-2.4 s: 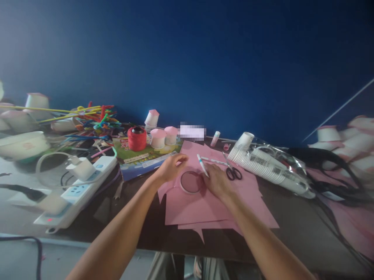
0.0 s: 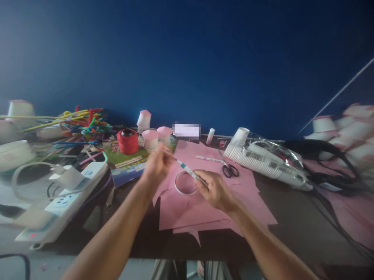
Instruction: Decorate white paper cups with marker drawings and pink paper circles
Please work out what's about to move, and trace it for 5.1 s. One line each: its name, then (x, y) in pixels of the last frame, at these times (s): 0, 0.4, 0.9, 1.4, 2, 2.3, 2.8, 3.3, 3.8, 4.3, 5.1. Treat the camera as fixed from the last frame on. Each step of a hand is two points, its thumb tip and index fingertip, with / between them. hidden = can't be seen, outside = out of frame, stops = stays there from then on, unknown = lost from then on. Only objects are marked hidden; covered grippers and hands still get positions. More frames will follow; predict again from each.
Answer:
white marker with teal band: (191, 173) (209, 163) (216, 169) (210, 170) (196, 175) (199, 174) (198, 176) (198, 177) (198, 176) (208, 171) (203, 175)
left hand: (159, 143)/(161, 150) (173, 148)/(176, 152) (176, 151)/(178, 156) (181, 173)/(181, 166) (173, 178)/(178, 171) (173, 178)/(179, 174) (173, 179)/(178, 174) (173, 177)/(180, 173) (185, 193)/(192, 178) stops
right hand: (197, 180)/(196, 184) (212, 164)/(206, 155) (208, 168)/(209, 165) (202, 178)/(201, 163) (187, 196)/(188, 171) (190, 194)/(191, 170) (191, 197)/(190, 171) (191, 197)/(189, 172) (190, 198)/(189, 171) (202, 186)/(201, 165) (197, 195)/(195, 171)

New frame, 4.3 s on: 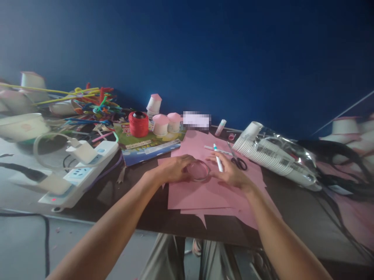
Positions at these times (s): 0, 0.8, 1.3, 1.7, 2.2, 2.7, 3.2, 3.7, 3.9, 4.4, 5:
white marker with teal band: (218, 159) (213, 162) (213, 162) (208, 163) (208, 162) (208, 162) (208, 163) (225, 150) (223, 154) (217, 158) (217, 158)
left hand: (191, 178)/(199, 163) (191, 179)/(200, 164) (191, 179)/(199, 162) (193, 178)/(200, 160) (188, 167)/(195, 163) (194, 182)/(199, 167) (196, 184)/(198, 163) (194, 183)/(195, 161) stops
right hand: (210, 173)/(210, 153) (205, 182)/(204, 158) (205, 180)/(204, 156) (199, 183)/(198, 158) (203, 179)/(199, 160) (202, 180)/(199, 161) (201, 181)/(198, 160) (230, 147)/(221, 143) (223, 149)/(215, 151) (214, 153)/(210, 158) (215, 154)/(209, 159)

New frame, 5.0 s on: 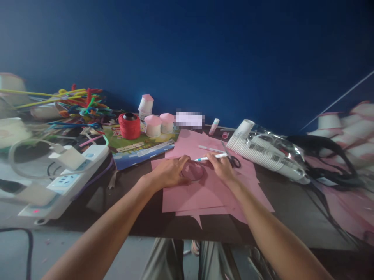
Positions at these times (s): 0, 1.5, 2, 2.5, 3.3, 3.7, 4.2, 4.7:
white marker with teal band: (211, 158) (228, 191) (208, 189) (208, 190) (205, 201) (199, 196) (213, 197) (219, 181)
left hand: (189, 182)/(190, 162) (189, 184)/(189, 164) (190, 184)/(190, 165) (187, 181)/(189, 165) (184, 178)/(191, 164) stops
right hand: (208, 154)/(203, 159) (223, 187)/(215, 184) (203, 190)/(197, 177) (201, 191)/(195, 182) (200, 201)/(192, 194) (196, 195)/(187, 189) (207, 195)/(201, 191) (213, 184)/(209, 171)

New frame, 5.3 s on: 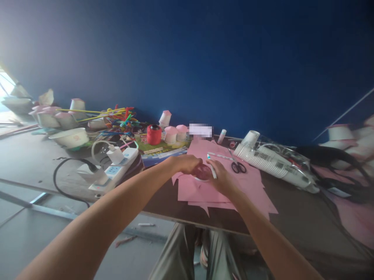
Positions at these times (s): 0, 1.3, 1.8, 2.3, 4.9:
white marker with teal band: (212, 167) hidden (211, 167) (214, 172) (190, 162)
left hand: (195, 175)/(199, 168) (209, 186)/(212, 166) (207, 179)/(209, 166) (209, 176)/(209, 164) (216, 180)/(219, 170)

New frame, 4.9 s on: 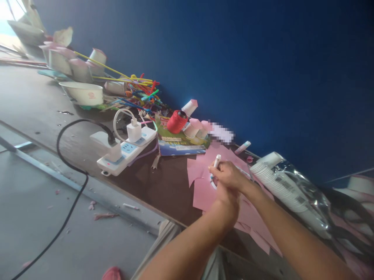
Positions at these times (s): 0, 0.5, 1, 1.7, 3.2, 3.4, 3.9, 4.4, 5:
white marker with teal band: (216, 165) (223, 158) (233, 161) (241, 166) (247, 174) (241, 175) (239, 176) stops
thin tape roll ring: (216, 181) (218, 180) (219, 180) (219, 179) (220, 177) (222, 157) (209, 147) stops
left hand: (232, 191)/(235, 181) (235, 194)/(232, 180) (235, 190)/(232, 180) (235, 190)/(232, 184) (206, 163)/(204, 163) (205, 146)/(202, 148) (193, 139)/(192, 134) (197, 141)/(199, 138) (205, 166)/(202, 167)
right hand: (210, 167)/(216, 178) (217, 156)/(219, 164) (229, 157)/(230, 167) (236, 163)/(237, 172) (244, 172)/(242, 164) (237, 175)/(236, 165) (237, 177)/(235, 166) stops

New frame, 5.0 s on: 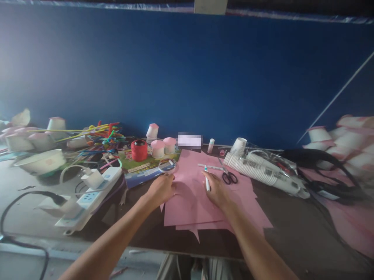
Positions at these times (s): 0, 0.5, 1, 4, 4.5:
white marker with teal band: (207, 179) (206, 179) (207, 177) (171, 157) (203, 168)
pink paper scrap: (188, 187) (188, 187) (189, 181) (170, 183) (181, 183)
left hand: (174, 183)/(173, 184) (179, 184)/(177, 176) (178, 178)/(178, 177) (167, 171)/(156, 166) (183, 179)/(185, 173)
right hand: (206, 182)/(201, 172) (207, 184)/(201, 174) (205, 180)/(200, 169) (170, 159)/(167, 154) (194, 169)/(196, 160)

